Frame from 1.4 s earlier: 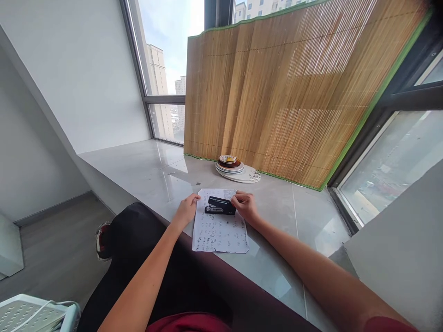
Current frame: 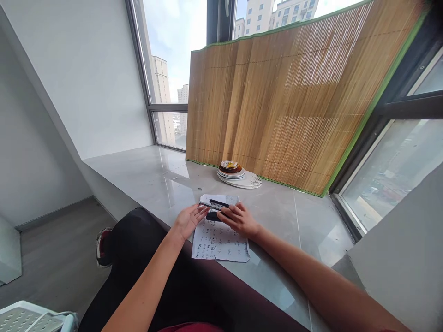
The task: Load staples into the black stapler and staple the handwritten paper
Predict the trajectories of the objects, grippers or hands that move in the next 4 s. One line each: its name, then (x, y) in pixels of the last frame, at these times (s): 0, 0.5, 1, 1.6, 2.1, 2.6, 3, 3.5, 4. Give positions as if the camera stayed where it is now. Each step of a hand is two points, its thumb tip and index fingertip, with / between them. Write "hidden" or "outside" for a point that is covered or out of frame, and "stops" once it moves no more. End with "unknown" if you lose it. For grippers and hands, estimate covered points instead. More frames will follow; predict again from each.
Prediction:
left hand: (198, 205)/(202, 203) (195, 207)/(198, 201) (197, 200)/(194, 198) (221, 215)/(217, 213) (222, 216)/(220, 213) (195, 207)/(196, 210) (190, 191)/(193, 189) (196, 193)/(198, 194) (194, 196)/(199, 196)
right hand: (225, 218)/(215, 216) (225, 214)/(218, 211) (221, 214)/(221, 206) (220, 221)/(217, 218) (223, 216)/(218, 212) (246, 200)/(246, 198) (245, 198)/(244, 198) (243, 200)/(240, 198) (225, 215)/(221, 205)

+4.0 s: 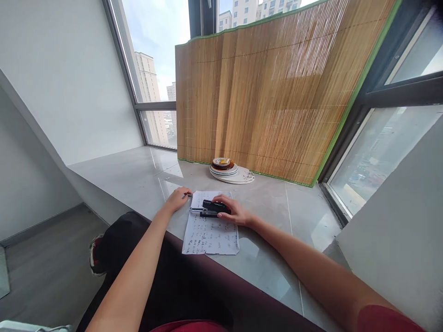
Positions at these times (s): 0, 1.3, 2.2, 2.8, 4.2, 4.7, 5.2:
black stapler: (215, 208) (215, 209) (214, 208) (215, 208) (209, 218) stops
handwritten paper: (211, 223) (211, 223) (211, 223) (211, 223) (232, 228) (192, 225) (212, 229)
left hand: (187, 197)/(193, 196) (190, 206)/(193, 203) (196, 209)/(197, 209) (194, 211)/(195, 210) (187, 203)/(188, 206) (175, 198)/(177, 200) (193, 208)/(198, 204)
right hand: (218, 214)/(213, 203) (218, 214)/(211, 204) (217, 214)/(211, 204) (218, 214)/(212, 204) (225, 200)/(228, 193) (189, 200)/(190, 191) (201, 206)/(198, 197)

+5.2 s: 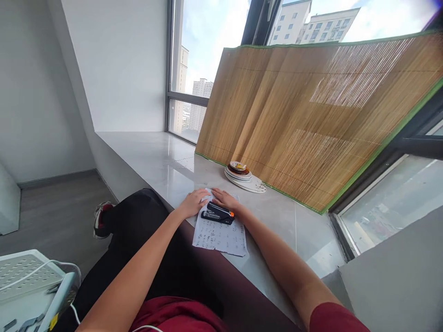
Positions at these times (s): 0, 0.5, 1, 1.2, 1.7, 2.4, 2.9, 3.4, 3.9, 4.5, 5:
black stapler: (219, 213) (219, 213) (220, 213) (249, 200) (256, 210) (250, 209) (249, 209) (240, 207) (238, 204) stops
left hand: (206, 200)/(210, 198) (208, 204)/(212, 199) (207, 203)/(212, 199) (209, 204)/(212, 198) (226, 220)/(234, 214) (227, 222)/(236, 215) (228, 222)/(241, 216) (226, 224)/(235, 216) (225, 225)/(235, 218) unknown
right hand: (212, 200)/(210, 192) (236, 209)/(233, 200) (224, 215)/(222, 204) (248, 205)/(249, 197) (256, 212)/(254, 203) (251, 210)/(247, 200) (248, 209)/(243, 198) (241, 208)/(234, 199) (239, 206)/(231, 197) stops

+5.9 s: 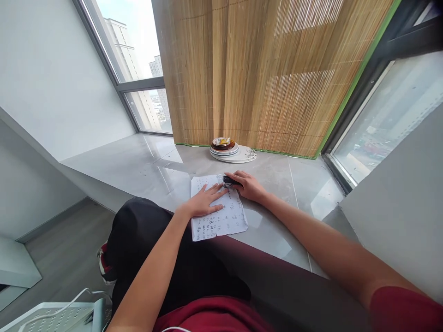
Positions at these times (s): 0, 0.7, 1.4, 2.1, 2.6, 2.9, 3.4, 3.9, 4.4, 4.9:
black stapler: (233, 181) (226, 177) (216, 192) (218, 196) (218, 195) (218, 196) (218, 196) (217, 196) (217, 196) (214, 194)
left hand: (224, 206)/(229, 191) (222, 199)/(228, 192) (200, 185)/(203, 182) (195, 183)/(200, 183) stops
right hand: (234, 185)/(225, 175) (226, 178)/(229, 176) (218, 196)/(217, 191) (232, 189)/(230, 185) (235, 192)/(239, 187) (235, 193)/(241, 188) (234, 194)/(239, 188) (233, 194)/(237, 189) (233, 194)/(237, 190) (220, 198)/(214, 190)

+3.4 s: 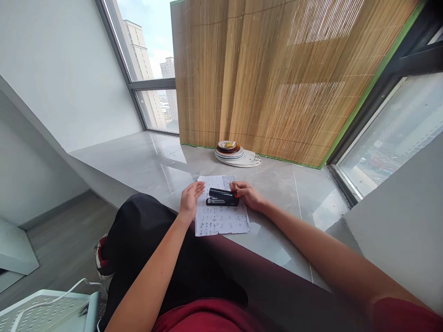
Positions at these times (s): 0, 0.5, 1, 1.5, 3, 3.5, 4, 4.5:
left hand: (197, 183)/(203, 183) (197, 183)/(203, 183) (197, 183)/(203, 183) (196, 182)/(202, 183) (213, 185)/(224, 192) (188, 175)/(192, 173) (193, 180)/(197, 178) (194, 183)/(199, 181)
right hand: (237, 197)/(243, 191) (236, 197)/(241, 193) (236, 197)/(240, 194) (223, 200)/(218, 192) (211, 205)/(207, 204) (249, 179)/(243, 181) (254, 181)/(247, 175) (251, 182)/(244, 178)

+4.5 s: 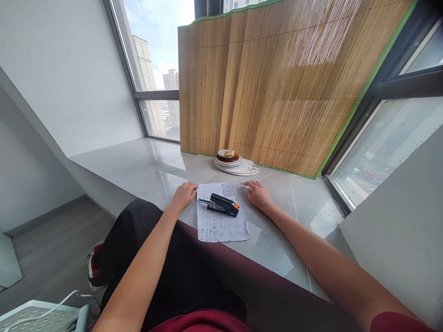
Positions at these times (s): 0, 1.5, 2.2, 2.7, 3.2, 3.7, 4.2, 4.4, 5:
black stapler: (224, 205) (225, 202) (225, 199) (225, 199) (225, 199) (226, 198) (230, 205) (229, 204) (213, 204)
left hand: (194, 191)/(199, 188) (192, 191)/(195, 188) (194, 190)/(196, 192) (207, 196)/(210, 196) (211, 200)/(211, 194) (206, 199)/(209, 199) (217, 210)/(217, 203) (216, 208)/(215, 201) (188, 196)/(195, 194)
right hand: (249, 190)/(243, 186) (223, 207)/(218, 195) (226, 204)/(222, 194) (226, 205)/(222, 194) (226, 205)/(222, 194) (226, 205)/(222, 194) (223, 213)/(218, 204) (222, 213)/(217, 202) (217, 209)/(215, 198)

